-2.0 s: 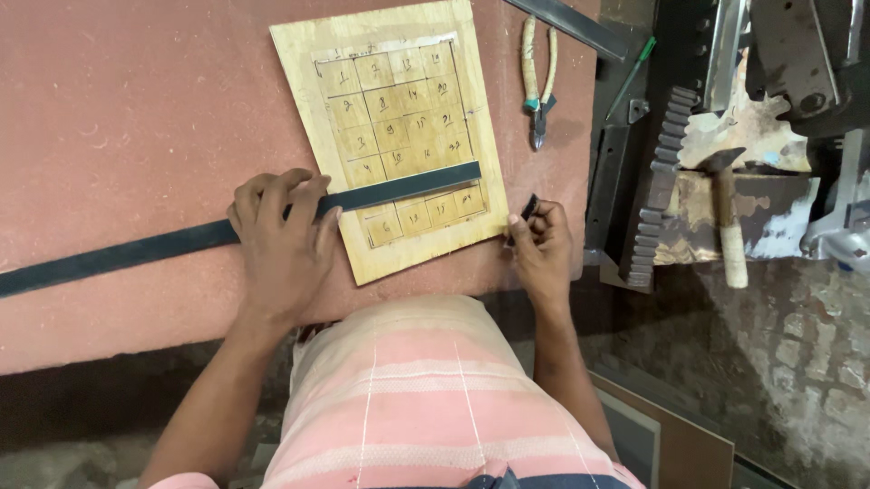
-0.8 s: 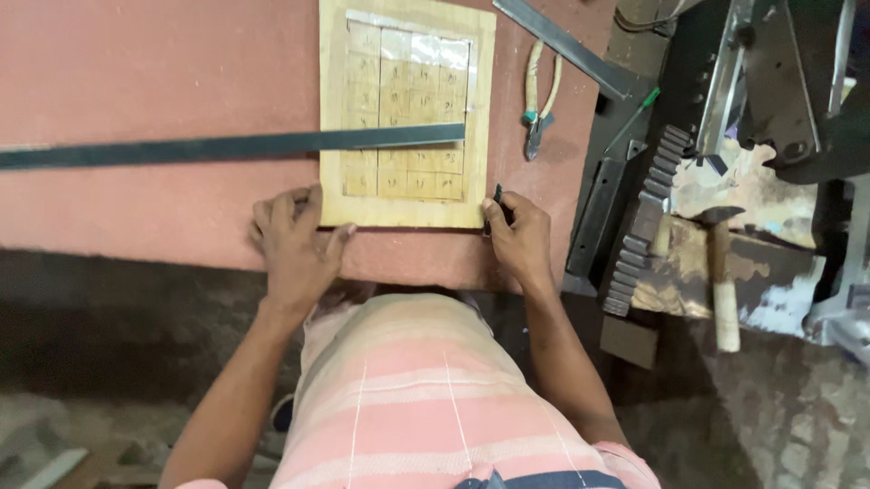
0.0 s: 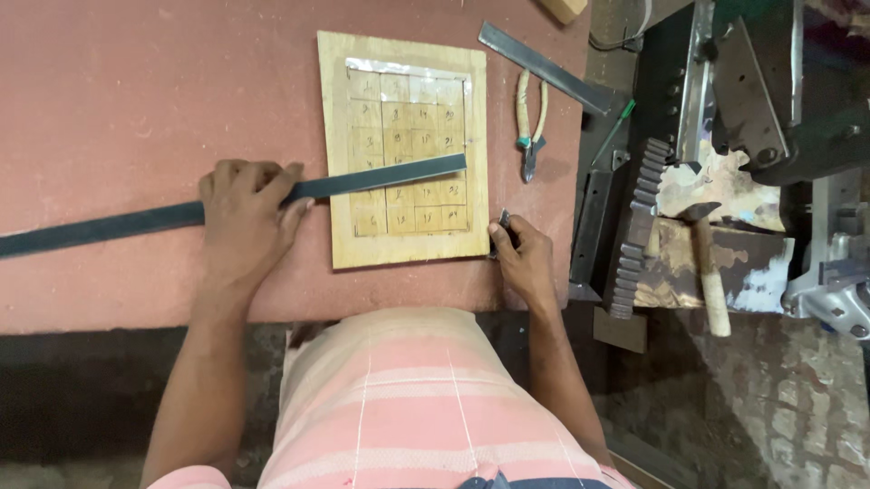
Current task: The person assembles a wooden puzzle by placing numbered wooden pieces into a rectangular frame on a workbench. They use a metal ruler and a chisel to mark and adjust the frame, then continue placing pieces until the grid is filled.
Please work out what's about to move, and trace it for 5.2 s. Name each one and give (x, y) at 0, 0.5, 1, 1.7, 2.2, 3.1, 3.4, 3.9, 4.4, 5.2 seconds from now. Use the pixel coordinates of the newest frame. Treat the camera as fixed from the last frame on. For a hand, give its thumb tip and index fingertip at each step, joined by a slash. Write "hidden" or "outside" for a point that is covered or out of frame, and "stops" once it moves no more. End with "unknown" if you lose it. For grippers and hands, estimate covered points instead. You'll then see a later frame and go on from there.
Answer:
wooden board with numbered grid: (405, 149) (405, 149) (393, 170) (385, 179) (395, 175) stops
long dark steel strip: (211, 212) (265, 263) (263, 166) (216, 180) (217, 189) (201, 172) (201, 173) (205, 177) stops
small black marking blade: (500, 231) (505, 233) (375, 277) (496, 177) (494, 177) (461, 100) (464, 100) (408, 83) (314, 125) (469, 140)
left hand: (307, 207)/(298, 170) (312, 231)/(309, 203) (318, 131)/(315, 107) (306, 172)/(293, 137) (293, 175)/(285, 152) (304, 161)/(296, 144) (315, 161)/(305, 140) (316, 152)/(310, 137) (319, 157)/(313, 144) (315, 155)/(312, 145)
right hand: (493, 225)/(497, 231) (496, 231)/(497, 234) (371, 273)/(371, 284) (500, 168)/(487, 170) (486, 171)/(485, 169) (462, 117)/(463, 103) (466, 116)/(466, 102) (409, 97)/(409, 94) (324, 142)/(327, 117) (469, 159)/(474, 152)

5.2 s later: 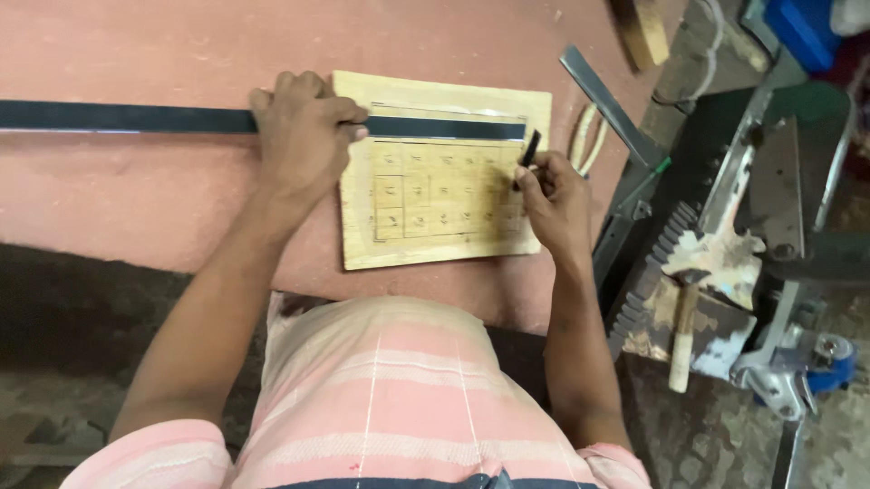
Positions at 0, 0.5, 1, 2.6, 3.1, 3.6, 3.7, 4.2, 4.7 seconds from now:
long dark steel strip: (245, 121) (274, 124) (255, 120) (710, 214) (721, 168) (717, 169) (716, 169) (778, 250) hidden
short dark steel strip: hidden hidden hidden hidden hidden hidden hidden (640, 145) (451, 130)
small black marking blade: (526, 159) (518, 201) stops
metal shear lever: hidden hidden hidden outside outside outside outside (833, 421) hidden
left hand: (363, 127)/(362, 115) (346, 128)/(345, 112) (356, 124)/(351, 112) (686, 210)/(695, 195) (698, 171)/(704, 154) (695, 173)/(703, 154) (691, 171)/(699, 154) (687, 170)/(732, 159) (510, 147)/(537, 135)
right hand: (512, 174)/(518, 168) (519, 133)/(520, 117) (455, 125)/(452, 111) outside unknown

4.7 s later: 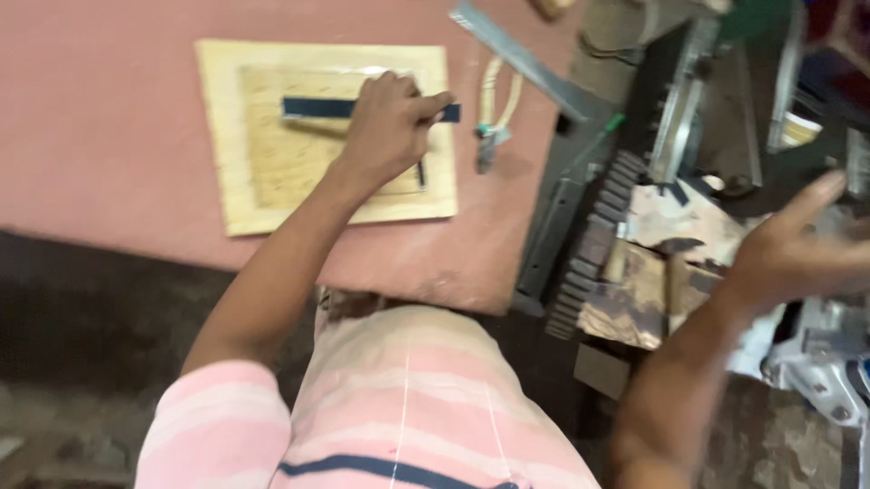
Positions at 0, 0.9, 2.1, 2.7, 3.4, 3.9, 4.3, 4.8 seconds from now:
long dark steel strip: hidden hidden hidden hidden (766, 183) (582, 94) (575, 60) (562, 63)
short dark steel strip: (371, 110) (343, 87) (320, 93) (483, 253) (500, 255) (513, 257) stops
metal shear lever: hidden hidden hidden outside outside outside outside (746, 382)
left hand: (424, 116)/(449, 99) (407, 76)/(414, 64) (381, 96)/(390, 84) (564, 286)/(566, 249) (800, 191)/(837, 83) (697, 141)/(718, 115) (672, 117)/(673, 104) (662, 132)/(664, 113)
right hand: (819, 189)/outside (563, 254)/(605, 231) (550, 259)/(599, 238) (704, 177)/(725, 162) (644, 272)/(631, 272) outside outside outside

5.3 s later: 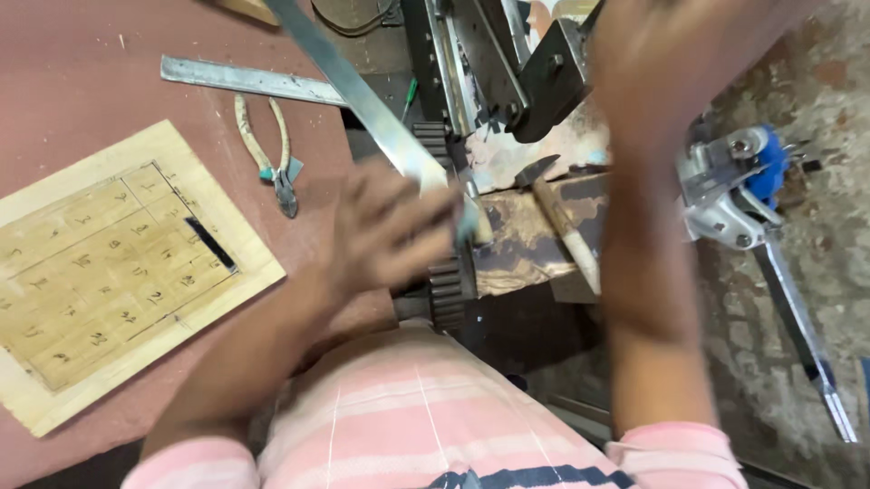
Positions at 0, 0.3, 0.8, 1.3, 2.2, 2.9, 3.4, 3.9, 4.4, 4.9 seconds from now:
long dark steel strip: (367, 109) (396, 152) (599, 162) (581, 192) (595, 167) (464, 173) (415, 81) (402, 55) (385, 59) (397, 201)
short dark steel strip: (370, 271) (368, 272) (433, 240) (469, 208) (478, 204) hidden hidden hidden hidden hidden
metal shear lever: hidden hidden hidden (616, 16) (616, 16) (616, 16) outside (725, 191) (602, 285) hidden
left hand: (457, 214)/(440, 228) (416, 291)/(433, 272) (439, 247)/(443, 218) (479, 222)/(478, 188) (475, 224)/(474, 187) (391, 188)/(431, 153) (374, 104)/(397, 67) (360, 73)/(387, 36) (365, 76)/(392, 39) (385, 228)/(399, 216)
right hand: outside (427, 216)/(409, 210) (478, 233)/(484, 193) (512, 203)/(503, 184) (505, 182)/(512, 168) (481, 218)/(474, 213) outside outside (696, 461)/(666, 441) unknown

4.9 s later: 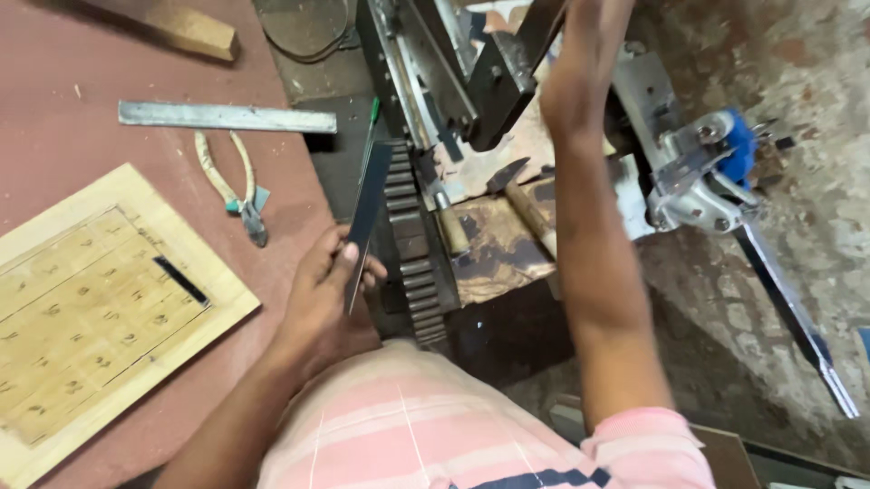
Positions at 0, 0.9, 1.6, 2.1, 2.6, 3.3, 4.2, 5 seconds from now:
long dark steel strip: (367, 220) (372, 298) (363, 288) (358, 280) (352, 205) (351, 210) (282, 237) (31, 263)
short dark steel strip: hidden (376, 316) (370, 305) (367, 297) (345, 214) (342, 219) (281, 252) (227, 348)
wooden-handled hammer: (530, 217) (460, 276) (454, 274) (462, 279) (468, 282) (460, 278) (484, 320) (362, 323)
left hand: (357, 247)/(371, 234) (371, 318)/(367, 311) (367, 303)/(362, 300) (357, 296)/(354, 292) (377, 223)/(359, 201) (376, 225)/(351, 205) (284, 275)/(279, 259) (12, 264)/(33, 246)

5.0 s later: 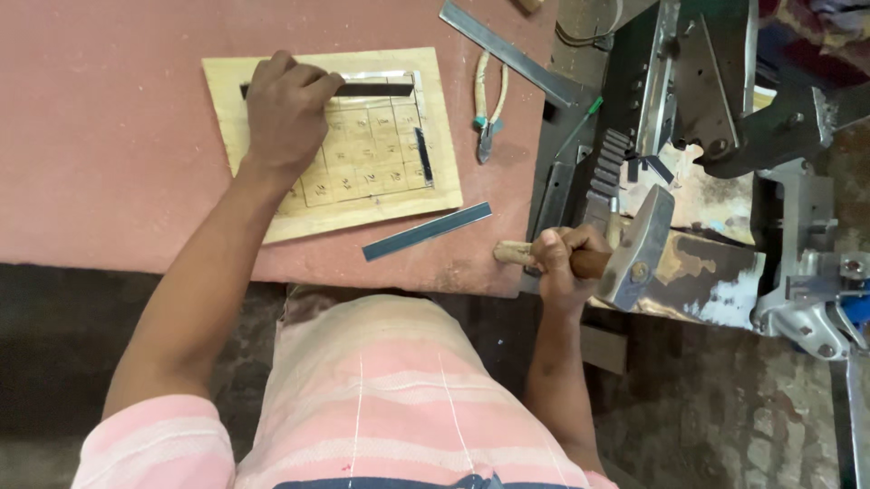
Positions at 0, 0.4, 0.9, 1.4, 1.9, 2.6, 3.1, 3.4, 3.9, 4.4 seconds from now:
long dark steel strip: (330, 90) (343, 78) (345, 76) (349, 72) (347, 80) (346, 89) (345, 83) stops
wooden-handled hammer: (587, 261) (602, 280) (607, 254) (601, 242) (596, 244) (608, 256) (607, 261) stops
left hand: (320, 83)/(339, 78) (351, 72)/(356, 70) (366, 73)/(381, 56) (374, 77)/(371, 77) (358, 82)/(376, 67) (367, 94)/(375, 68) (349, 80)/(364, 54) (269, 85)/(282, 82) (284, 86)/(293, 78) (364, 85)/(368, 78)
right hand: (552, 232)/(564, 255) (583, 241)/(587, 263) (584, 216)/(592, 244) (582, 206)/(589, 234) (565, 212)/(576, 231) (587, 224)/(597, 242) (585, 228)/(593, 250) stops

